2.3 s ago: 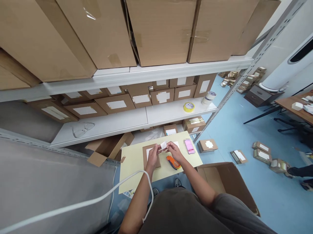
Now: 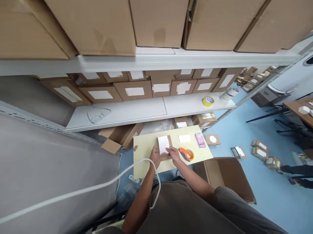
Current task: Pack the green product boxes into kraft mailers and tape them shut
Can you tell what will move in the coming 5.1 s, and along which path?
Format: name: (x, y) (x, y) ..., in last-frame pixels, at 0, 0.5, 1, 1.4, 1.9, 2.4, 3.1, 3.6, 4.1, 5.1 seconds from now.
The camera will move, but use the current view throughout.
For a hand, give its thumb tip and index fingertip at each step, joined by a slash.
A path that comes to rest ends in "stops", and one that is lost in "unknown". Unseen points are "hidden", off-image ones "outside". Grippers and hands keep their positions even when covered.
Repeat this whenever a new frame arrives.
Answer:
taped kraft mailer: (165, 146) (165, 146) (165, 146) (165, 146) (160, 147) (154, 148) (213, 140) (227, 161) (220, 163) (208, 166)
white shipping label: (164, 145) (169, 149) (168, 149) (167, 150) (159, 151) hidden hidden hidden hidden hidden
left hand: (166, 152)/(160, 147) (169, 152)/(168, 156) (170, 154)/(166, 157) (169, 154)/(168, 146) (161, 156)/(157, 148) unknown
right hand: (165, 148)/(167, 151) (171, 152)/(174, 149) (173, 155)/(175, 152) (172, 156)/(170, 149) (170, 154)/(171, 149) (159, 155)/(158, 151) (220, 153)/(220, 149) (235, 170)/(235, 170) (233, 151)/(232, 147) (186, 151)/(186, 147)

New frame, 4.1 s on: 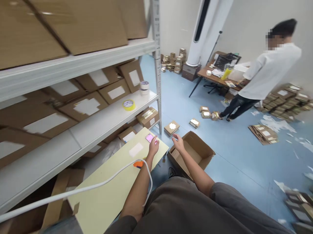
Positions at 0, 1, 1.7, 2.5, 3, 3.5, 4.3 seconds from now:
taped kraft mailer: (180, 147) (175, 156) stops
orange tape dispenser: (139, 164) (141, 167) (133, 157) (106, 167) (105, 168) (98, 175) (102, 138)
left hand: (158, 140)/(157, 135) (118, 175)/(116, 171) (118, 178)/(117, 175) (81, 186)/(92, 178) (77, 188)/(85, 183) (61, 201)/(73, 192) (77, 167)/(57, 164)
right hand: (172, 138)/(171, 135) (140, 165)/(140, 160) (136, 163)/(135, 157) (114, 176)/(116, 166) (112, 175)/(110, 164) (105, 182)/(102, 169) (107, 143)/(105, 137)

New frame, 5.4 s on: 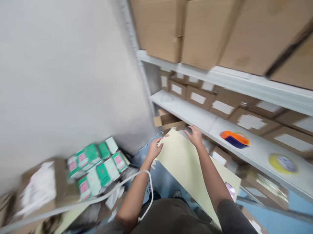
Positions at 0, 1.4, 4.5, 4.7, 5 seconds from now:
green product box: hidden (91, 154) (185, 157) stops
left hand: (162, 144)/(163, 139) (94, 161)/(94, 160) (188, 151)/(189, 152) (189, 144)/(189, 144) (187, 149)/(189, 148)
right hand: (185, 130)/(187, 127) (93, 157)/(96, 157) (181, 162)/(187, 160) (181, 163)/(187, 160) (183, 163)/(190, 159)

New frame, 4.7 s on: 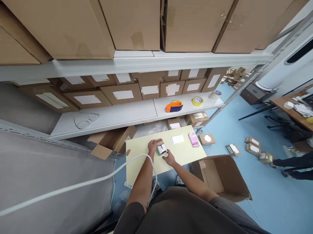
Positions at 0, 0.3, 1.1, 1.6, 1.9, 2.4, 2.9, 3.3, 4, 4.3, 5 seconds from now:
green product box: (162, 149) (163, 149) (162, 151) (161, 150) (163, 151) (169, 157) (169, 157) (169, 157) (169, 157) (169, 157) (163, 152)
white tumbler with metallic lid: hidden hidden (162, 150) (161, 149) (163, 141) (167, 132) (166, 131) (169, 129) (170, 128) (170, 127) (162, 143)
left hand: (156, 138)/(156, 138) (158, 144)/(159, 141) (162, 156)/(162, 144) (163, 155)/(162, 145) (165, 154)/(162, 144) (169, 137)/(158, 124) (171, 128)/(164, 120) (174, 125)/(164, 115) (175, 124)/(167, 115) (172, 122)/(161, 112) (162, 139)/(156, 132)
right hand: (163, 157)/(165, 150) (165, 155)/(166, 147) (167, 147)/(164, 145) (162, 154)/(161, 146) (163, 141)/(165, 133) (165, 125)/(168, 120) (164, 142)/(170, 118) (167, 144)/(173, 118) (169, 142)/(175, 118) (169, 141)/(175, 118) (166, 152)/(166, 142)

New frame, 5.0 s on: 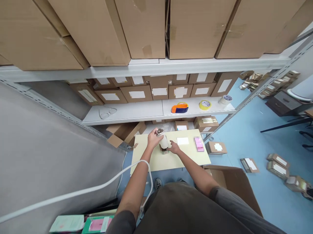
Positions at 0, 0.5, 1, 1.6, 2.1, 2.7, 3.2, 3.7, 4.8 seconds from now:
green product box: (164, 149) (164, 149) (164, 147) (164, 149) (164, 149) (164, 149) (158, 145) (138, 137) (140, 137)
white tumbler with metallic lid: (162, 139) (163, 144) (164, 147) hidden hidden hidden hidden hidden hidden
left hand: (163, 136)/(159, 128) (163, 144)/(161, 136) (165, 149)/(163, 143) (163, 149)/(162, 143) (164, 151)/(163, 147) (163, 151)/(165, 149) (158, 146)/(157, 142) (138, 137)/(138, 133) (166, 128)/(166, 124)
right hand: (167, 149)/(168, 141) (168, 144)/(169, 149) (168, 144)/(169, 149) (166, 151)/(166, 148) (167, 149)/(166, 147) (167, 151)/(166, 150) (159, 146)/(160, 144) (138, 137)/(140, 135) (180, 111)/(178, 106)

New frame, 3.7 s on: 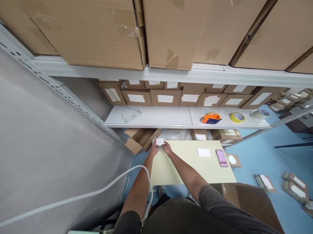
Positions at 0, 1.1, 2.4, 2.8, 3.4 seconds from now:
orange tape dispenser: (211, 118) (210, 117) (204, 162) (209, 168) (220, 183)
left hand: (160, 144)/(159, 139) (198, 140)/(197, 134) (185, 157)/(187, 152) (184, 160)/(185, 154) (157, 185)/(156, 174)
right hand: (160, 144)/(160, 142) (210, 120)/(208, 115) (207, 168)/(203, 164) unknown

